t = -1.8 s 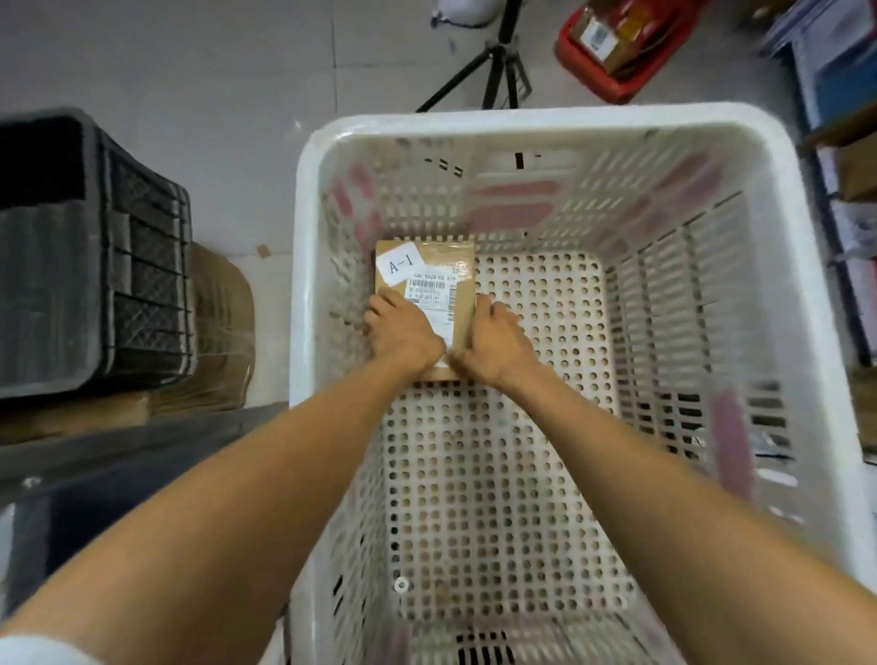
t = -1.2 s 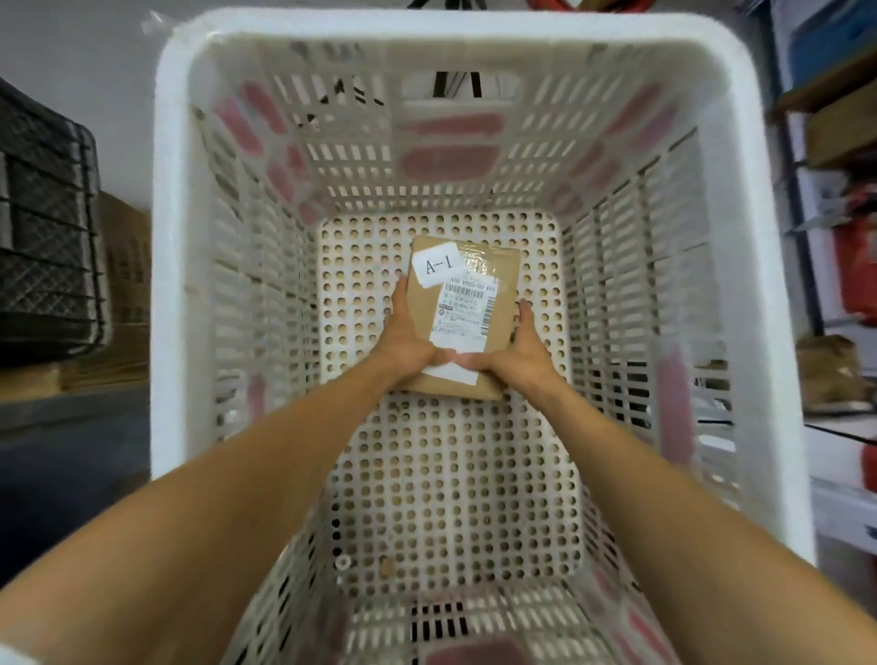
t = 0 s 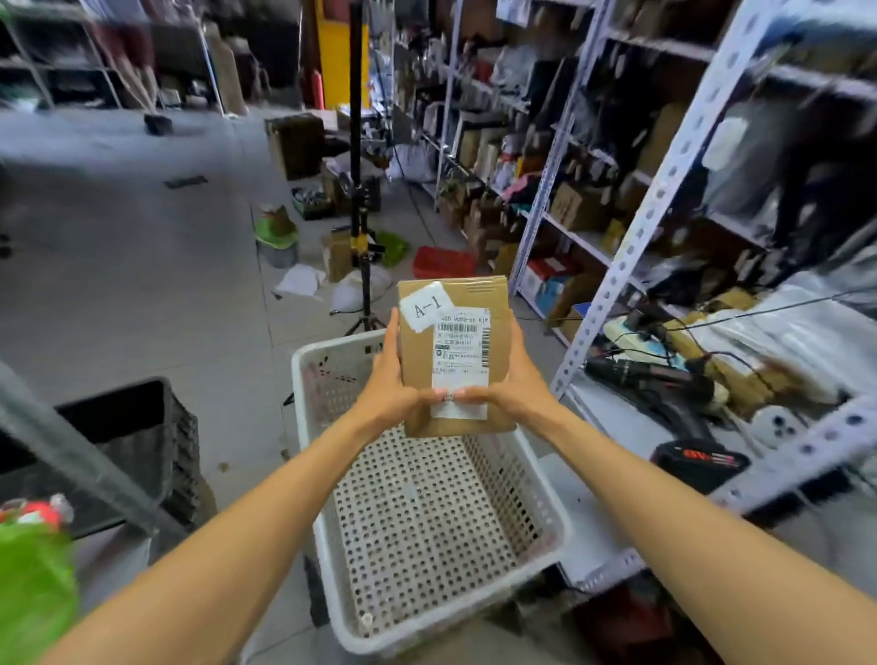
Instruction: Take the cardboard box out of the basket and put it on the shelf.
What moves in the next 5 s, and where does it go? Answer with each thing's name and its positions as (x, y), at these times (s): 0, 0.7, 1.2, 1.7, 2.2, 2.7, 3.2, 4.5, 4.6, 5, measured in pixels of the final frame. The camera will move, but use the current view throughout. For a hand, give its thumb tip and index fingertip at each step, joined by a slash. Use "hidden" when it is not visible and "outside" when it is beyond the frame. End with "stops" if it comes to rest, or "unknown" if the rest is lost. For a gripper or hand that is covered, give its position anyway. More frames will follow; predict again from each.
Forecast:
brown box with tilted A-1 corner tag: (456, 357) (732, 507) outside outside outside hidden hidden hidden hidden hidden
left hand: (455, 395)/(398, 308) (765, 645)/(701, 438) outside outside unknown
right hand: (445, 396)/(503, 308) (779, 656)/outside outside outside unknown

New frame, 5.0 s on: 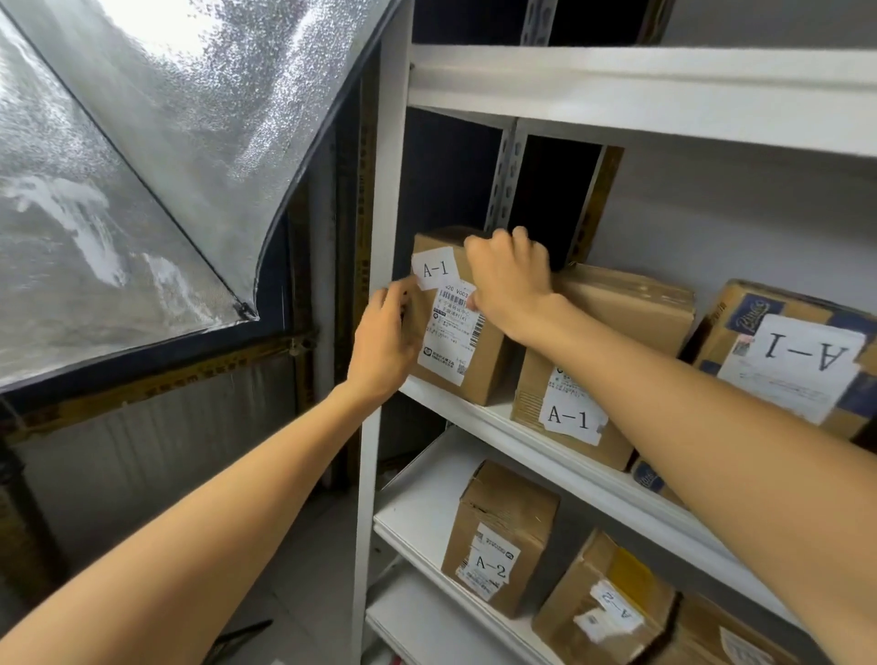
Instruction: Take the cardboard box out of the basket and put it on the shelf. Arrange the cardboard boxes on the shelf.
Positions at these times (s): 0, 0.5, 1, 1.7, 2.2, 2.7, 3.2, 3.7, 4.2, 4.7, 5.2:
brown box with tilted A-1 corner tag: (456, 315) (464, 312) (457, 364) stops
left hand: (428, 333)/(412, 274) (420, 358)/(428, 310) (711, 547)/(721, 489) unknown
right hand: (476, 290)/(479, 244) (468, 277)/(480, 228) (800, 580)/(794, 490) unknown

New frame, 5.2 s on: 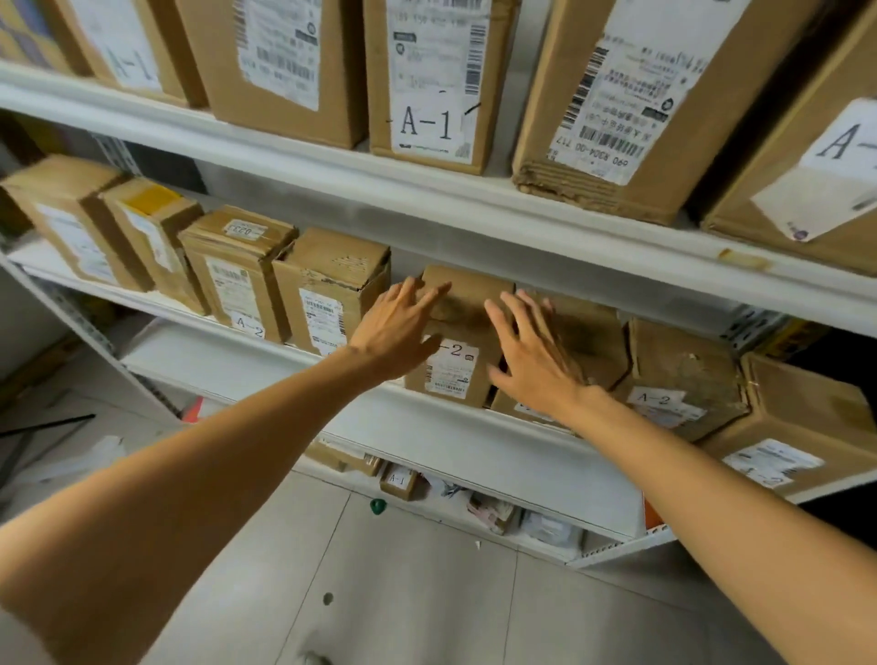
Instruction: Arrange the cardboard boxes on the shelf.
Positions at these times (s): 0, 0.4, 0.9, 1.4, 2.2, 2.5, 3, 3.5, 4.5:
brown A-2 box with torn label: (71, 222) (71, 222) (71, 222) (71, 222) (90, 213) (97, 211) (135, 229) (44, 215) (78, 218)
narrow A-2 box with yellow tape: (158, 243) (158, 243) (158, 243) (158, 243) (162, 242) (171, 243) (193, 259) (148, 252) (184, 233)
brown A-2 box with 0233 sticker: (240, 273) (240, 273) (252, 275) (274, 285) (279, 293) stops
brown A-2 box with torn top flap: (330, 292) (330, 294) (340, 298) (359, 307) stops
left hand: (445, 332)/(450, 271) (247, 286)/(248, 231) (229, 262)/(251, 229) (251, 297)/(271, 241) (80, 204)/(12, 144) (110, 199)/(42, 159) (139, 230)/(86, 174) (77, 247)/(54, 172) (630, 197)/(641, 72)
right hand: (489, 364)/(492, 297) (336, 302)/(330, 256) (325, 293)/(282, 236) (334, 312)/(309, 244) (148, 236)/(137, 176) (167, 236)/(134, 179) (188, 247)/(159, 190) (130, 253)/(125, 194) (790, 271)/outside

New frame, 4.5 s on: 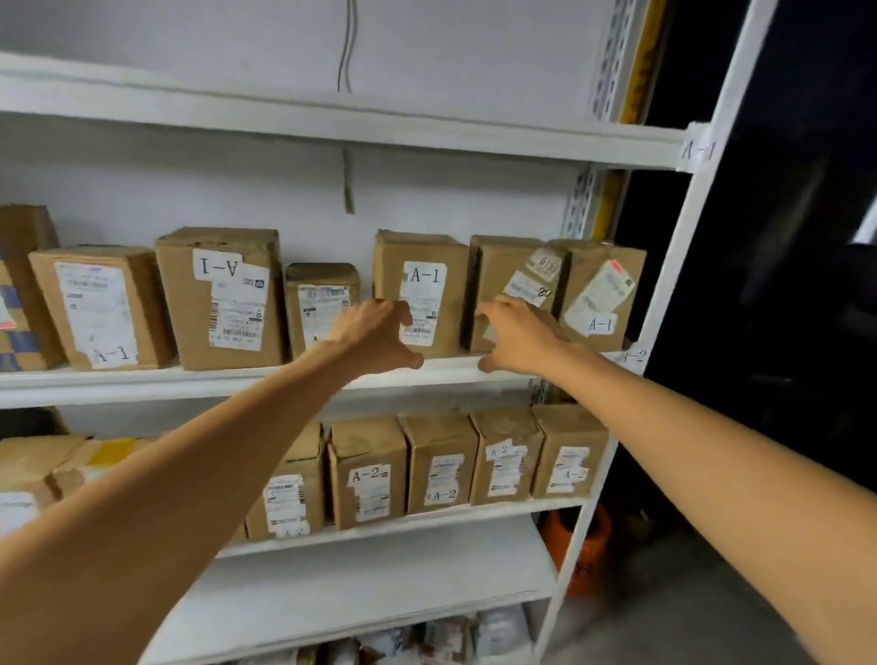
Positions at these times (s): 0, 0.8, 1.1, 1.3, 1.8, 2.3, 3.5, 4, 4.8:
large brown box with upside-down A-1 tag: (223, 298) (223, 298) (223, 298) (223, 298) (223, 298) (223, 298) (228, 301) (271, 300) (292, 296)
short brown A-1 box: (322, 304) (322, 304) (322, 304) (322, 304) (322, 304) (322, 304) (322, 310) (349, 307) (369, 300)
tall brown A-1 box with frayed edge: (419, 291) (419, 291) (419, 291) (419, 291) (419, 291) (421, 296) (459, 286) stops
brown A-1 box with 0180 sticker: (513, 291) (523, 294) (532, 294) (536, 295) (535, 289) (535, 289) (535, 289) (535, 289) hidden
brown A-1 box with diagonal red-marked label: (598, 295) (610, 290) (615, 289) (623, 289) (620, 290) (620, 290) hidden hidden hidden
left hand: (423, 360)/(411, 321) (522, 291)/(525, 242) (535, 285)/(536, 238) (541, 286)/(543, 238) (544, 270)/(536, 219) (408, 285)/(388, 235) (256, 280)/(222, 223) (275, 291)/(254, 237) (162, 287)/(139, 225)
right hand: (475, 367)/(476, 319) (575, 296)/(562, 242) (580, 291)/(567, 240) (590, 288)/(577, 238) (556, 277)/(549, 230) (436, 280)/(423, 229) (316, 306)/(308, 254) (335, 317)/(322, 272) (219, 269)/(217, 224)

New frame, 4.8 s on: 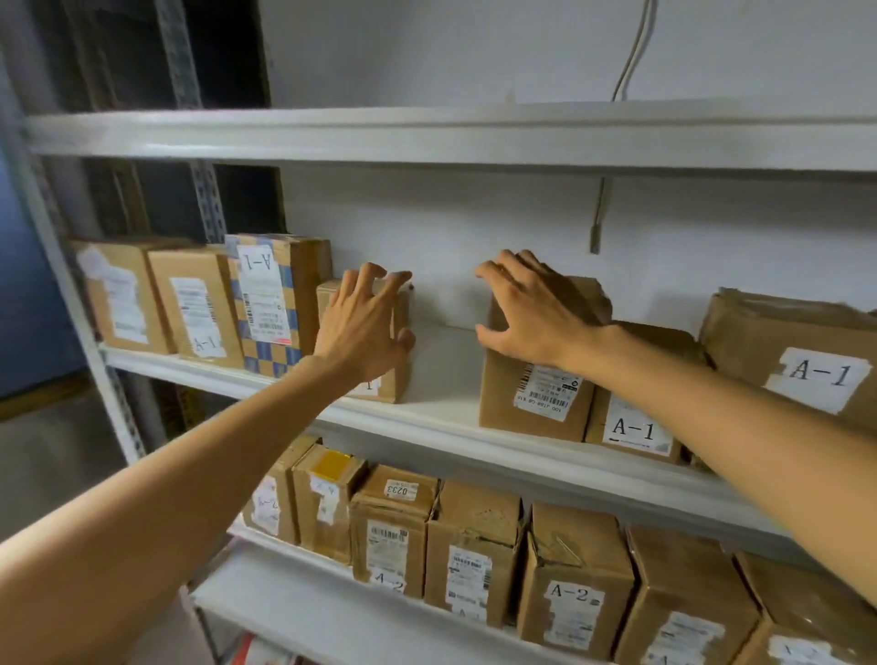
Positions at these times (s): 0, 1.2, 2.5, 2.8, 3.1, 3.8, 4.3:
brown box with A-1 tag below its shipping label: (197, 306) (197, 306) (272, 316) stops
brown box with tilted A-1 corner tag: (123, 295) (123, 295) (123, 295) (123, 295) (123, 295) (141, 290) (164, 303)
blue checkered cardboard box: (275, 303) (275, 303) (353, 319) (350, 319) (343, 296) stops
small brown A-1 box with check mark: (364, 343) (426, 358) (400, 344) stops
large brown box with upside-down A-1 tag: (541, 359) (527, 344) stops
left hand: (412, 330)/(406, 265) (335, 342)/(338, 310) (263, 275)/(272, 255) (263, 291)/(266, 246) (180, 274)/(177, 247) (126, 274)/(92, 266) (133, 297)/(132, 291)
right hand: (473, 322)/(479, 269) (385, 314)/(389, 269) (344, 297)/(333, 245) (336, 297)/(332, 240) (245, 294)/(238, 248) (135, 266)/(139, 226) (146, 261)/(132, 242)

